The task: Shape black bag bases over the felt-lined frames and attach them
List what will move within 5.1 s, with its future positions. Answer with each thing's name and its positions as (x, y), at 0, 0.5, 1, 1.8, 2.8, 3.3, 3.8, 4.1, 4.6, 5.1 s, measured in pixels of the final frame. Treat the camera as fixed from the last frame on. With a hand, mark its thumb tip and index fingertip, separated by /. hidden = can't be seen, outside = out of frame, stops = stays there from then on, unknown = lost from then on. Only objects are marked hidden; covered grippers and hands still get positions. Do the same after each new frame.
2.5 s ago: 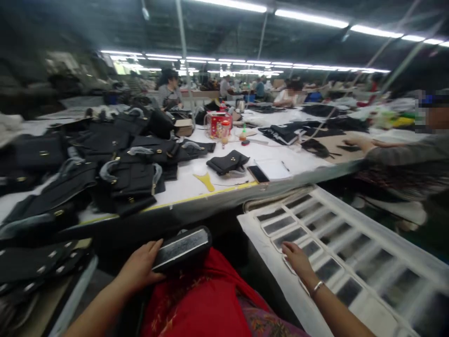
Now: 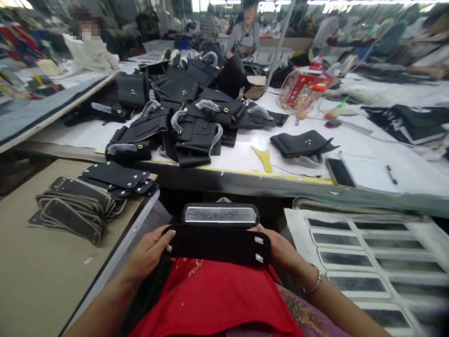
black oblong base panel with white tabs: (217, 244) (222, 214) (221, 213) (220, 212) (219, 213) (221, 212) (219, 212) (219, 212) (219, 212) (208, 210)
left hand: (175, 231)/(181, 232) (194, 209)/(191, 214) (194, 206)/(188, 214) (255, 229)/(254, 204) (256, 229)/(252, 199) (187, 207)/(182, 214) (184, 207)/(181, 215) (184, 206)/(180, 215) (185, 207)/(180, 215) (185, 209)/(179, 210)
right hand: (255, 226)/(241, 236) (259, 213)/(261, 221) (257, 210)/(261, 218) (258, 212)/(262, 219) (256, 213)/(262, 218) (249, 211)/(260, 220) (247, 211)/(258, 219) (248, 211)/(258, 219) (246, 212)/(258, 220) (213, 216)/(215, 196)

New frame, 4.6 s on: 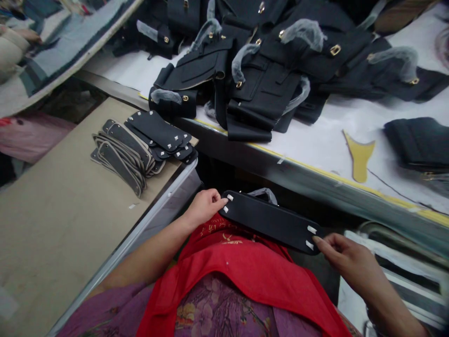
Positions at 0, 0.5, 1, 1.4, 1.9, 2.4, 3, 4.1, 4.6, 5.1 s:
black oblong base panel with white tabs: (270, 222) (256, 217) (255, 217) (265, 220) (268, 221) (278, 225) (263, 222) (281, 224) (300, 238) (267, 231)
left hand: (227, 200)/(219, 206) (227, 201)/(219, 200) (239, 225)/(249, 196) (241, 222)/(249, 194) (233, 202)/(235, 190) (276, 230)/(284, 201) (312, 262)/(324, 233) unknown
right hand: (311, 238)/(324, 254) (264, 230)/(273, 203) (246, 233)/(252, 198) (293, 228)/(295, 210) (302, 228)/(298, 212) (318, 238)/(310, 220) (325, 243)/(317, 225) (286, 234)/(292, 220) (326, 258)/(319, 237) (276, 254)/(288, 222)

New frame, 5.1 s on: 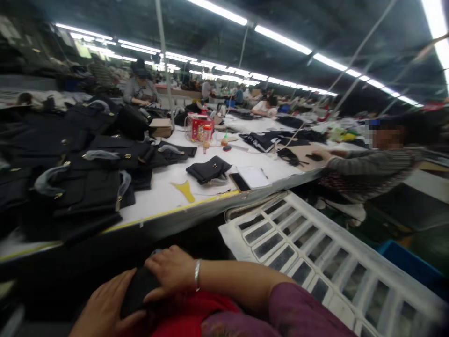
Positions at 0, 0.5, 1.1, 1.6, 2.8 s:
black oblong base panel with white tabs: (139, 290) (144, 279) (135, 280) (118, 301) (160, 277)
left hand: (141, 305)/(136, 273) (123, 316)/(118, 274) (91, 298)/(97, 283) (76, 314)/(88, 289) (151, 277)/(149, 261)
right hand: (143, 304)/(148, 265) (170, 281)/(161, 252) (143, 265)/(147, 256) (74, 311)/(94, 293) (149, 272)/(159, 264)

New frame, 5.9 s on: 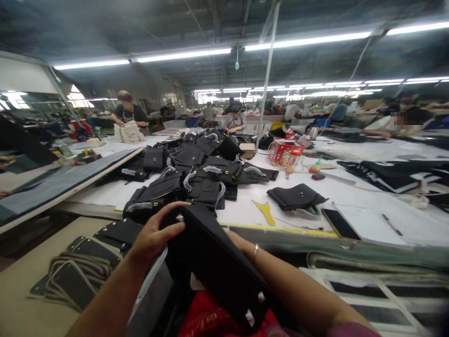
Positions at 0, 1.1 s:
black oblong base panel with white tabs: (216, 267) (300, 322)
black bag body with felt-lined base: (193, 281) (251, 299)
left hand: (188, 225)/(188, 210) (258, 253)/(249, 229)
right hand: (207, 244)/(209, 244) (271, 262)/(265, 268)

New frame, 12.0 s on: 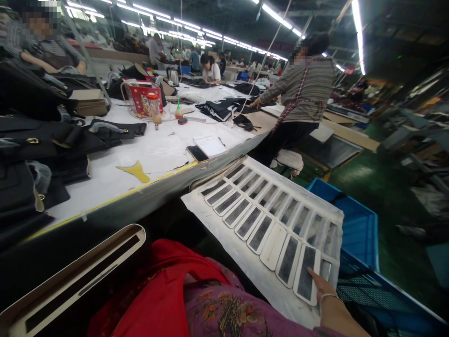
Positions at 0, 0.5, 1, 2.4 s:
black bag body with beige slotted frame: (74, 279) (74, 279) (59, 288) (40, 302)
white-rimmed felt insert with black lining: hidden hidden (120, 236) outside

